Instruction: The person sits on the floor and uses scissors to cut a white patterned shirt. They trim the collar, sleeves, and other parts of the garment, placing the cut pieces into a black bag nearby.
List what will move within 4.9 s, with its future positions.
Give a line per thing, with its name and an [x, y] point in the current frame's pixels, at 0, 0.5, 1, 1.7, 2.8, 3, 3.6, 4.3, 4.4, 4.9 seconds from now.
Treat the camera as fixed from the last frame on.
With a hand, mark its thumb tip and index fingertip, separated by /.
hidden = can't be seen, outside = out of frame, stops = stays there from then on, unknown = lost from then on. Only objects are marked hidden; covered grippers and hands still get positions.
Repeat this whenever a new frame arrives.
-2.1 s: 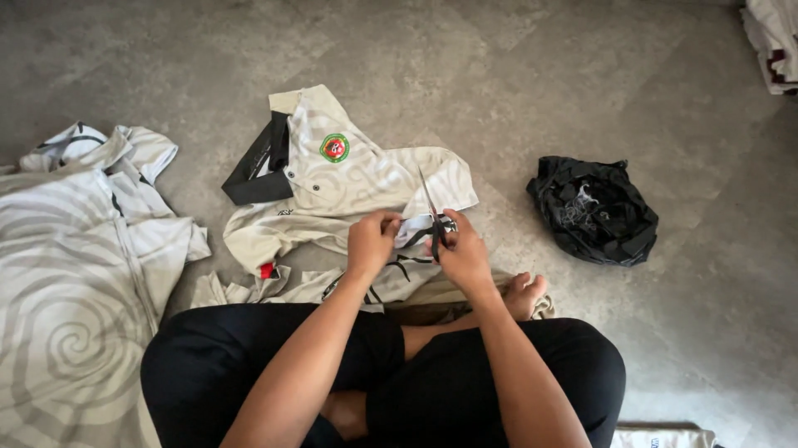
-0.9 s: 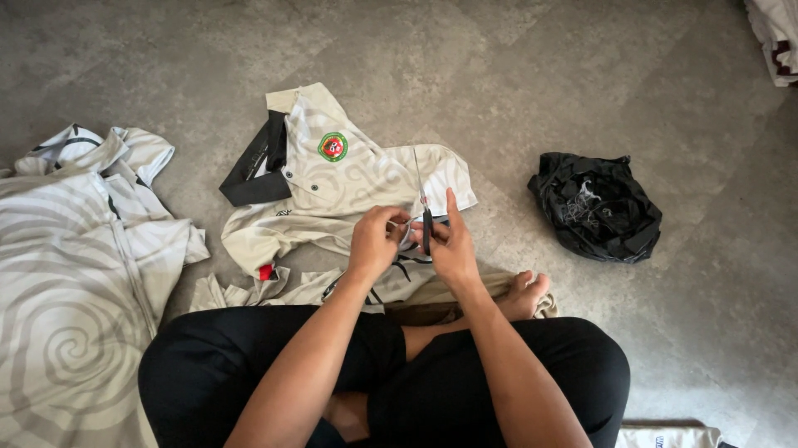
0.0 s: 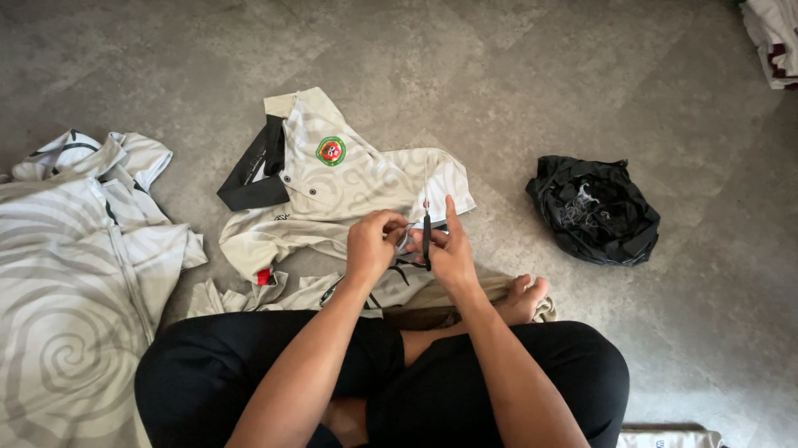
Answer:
black-handled scissors: [426, 212] [430, 212] [419, 267] [401, 270] [420, 253] [420, 252] [436, 242] [576, 184] [584, 189] [563, 201]
left hand: [403, 231]/[404, 223] [401, 224]/[402, 221] [393, 220]/[394, 217] [373, 210]/[377, 214] [374, 208]/[379, 211] [378, 207]/[381, 211] [376, 208]/[377, 209] [533, 204]/[538, 202] [570, 206]/[584, 208] [612, 198]/[637, 172]
right hand: [412, 235]/[451, 201] [415, 233]/[451, 202] [407, 280]/[406, 258] [391, 277]/[389, 276] [431, 288]/[434, 254] [432, 289]/[435, 254] [431, 275]/[444, 248] [566, 213]/[578, 182] [566, 217]/[576, 204] [553, 240]/[566, 204]

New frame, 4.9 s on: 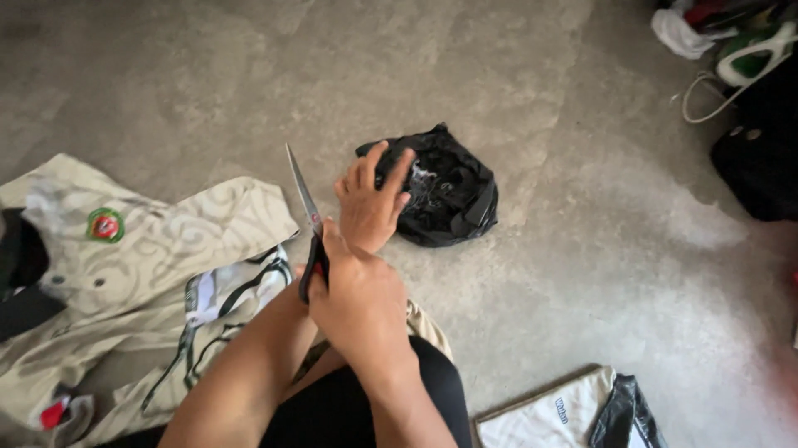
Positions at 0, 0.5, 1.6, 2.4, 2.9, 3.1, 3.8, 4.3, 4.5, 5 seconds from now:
black-handled scissors: [314, 227] [283, 253] [249, 249] [270, 233] [249, 223] [232, 235] [229, 243] [229, 239] [229, 239] [220, 252]
white patterned polo shirt with black collar and badge: [135, 291] [135, 291] [132, 296] [136, 297] [130, 295] [123, 299] stops
left hand: [405, 185]/[410, 152] [215, 273]/[197, 244] [199, 274]/[210, 272] [194, 292]/[203, 287] [162, 279]/[170, 279] [150, 279]/[160, 279] [204, 290]/[203, 287] [205, 291]/[206, 283] [201, 288]/[206, 284] [188, 282]/[194, 270]
right hand: [311, 279]/[327, 225] [273, 298]/[296, 231] [246, 288]/[267, 242] [278, 257]/[285, 240] [238, 259]/[258, 225] [224, 273]/[247, 220] [227, 281]/[240, 232] [223, 276]/[246, 228] [223, 274]/[243, 226] [225, 286]/[247, 216]

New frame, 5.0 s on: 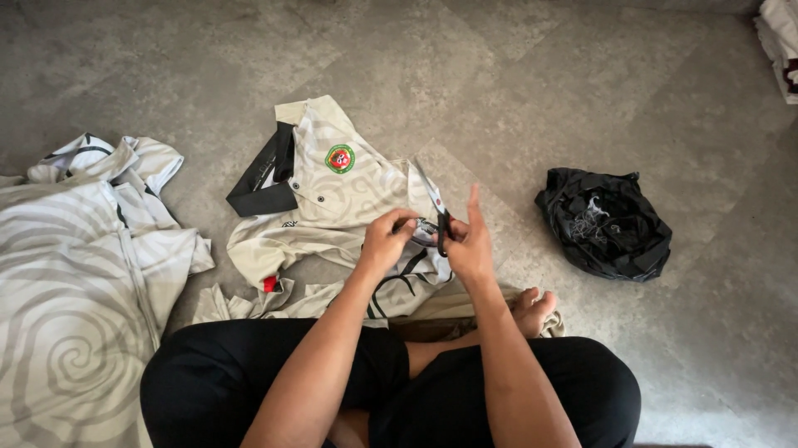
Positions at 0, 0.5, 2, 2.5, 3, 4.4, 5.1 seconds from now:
black-handled scissors: [440, 209] [450, 203] [411, 265] [410, 265] [410, 261] stops
left hand: [413, 223]/[418, 216] [410, 217]/[407, 215] [400, 207]/[401, 206] stops
right hand: [434, 237]/[472, 190] [440, 231]/[486, 191] [401, 279]/[396, 288] [398, 276]/[399, 290] [399, 275]/[399, 282] [392, 276]/[394, 282] [397, 268]/[397, 279]

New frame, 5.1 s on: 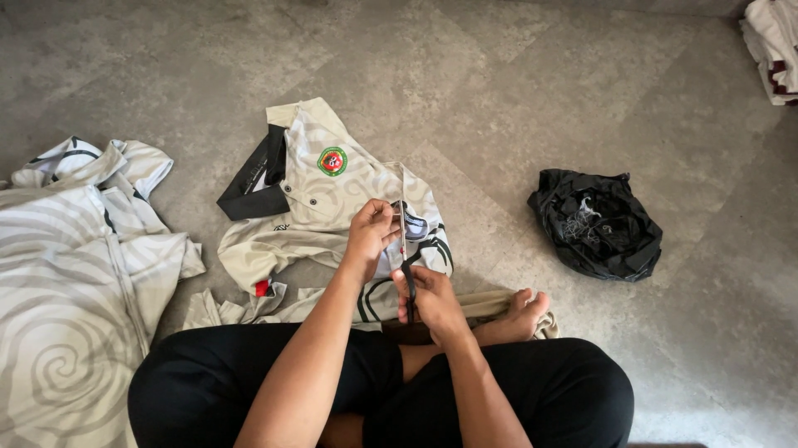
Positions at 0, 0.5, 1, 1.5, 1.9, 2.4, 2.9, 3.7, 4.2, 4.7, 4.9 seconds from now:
left hand: [391, 208]/[392, 210] [388, 204]/[388, 209] [389, 205]/[390, 211] [389, 207]/[389, 213] [386, 207]/[388, 213] [381, 206]/[383, 209] [374, 202]/[378, 209] [372, 208]/[371, 216] [360, 206]/[360, 212] [371, 211]/[371, 212] [370, 212]/[379, 211]
right hand: [391, 269]/[392, 280] [388, 272]/[391, 280] [389, 268]/[388, 277] [392, 267]/[391, 276] [388, 271]/[389, 276] [389, 274]/[390, 280] [386, 276]/[387, 277] [382, 286]/[385, 282] stops

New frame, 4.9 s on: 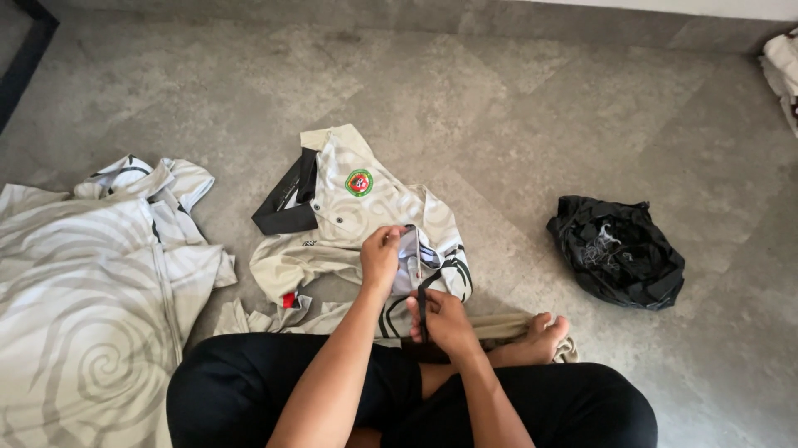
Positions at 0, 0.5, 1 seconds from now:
left hand: [393, 231]/[402, 230] [406, 230]/[409, 235] [411, 236]/[410, 232]

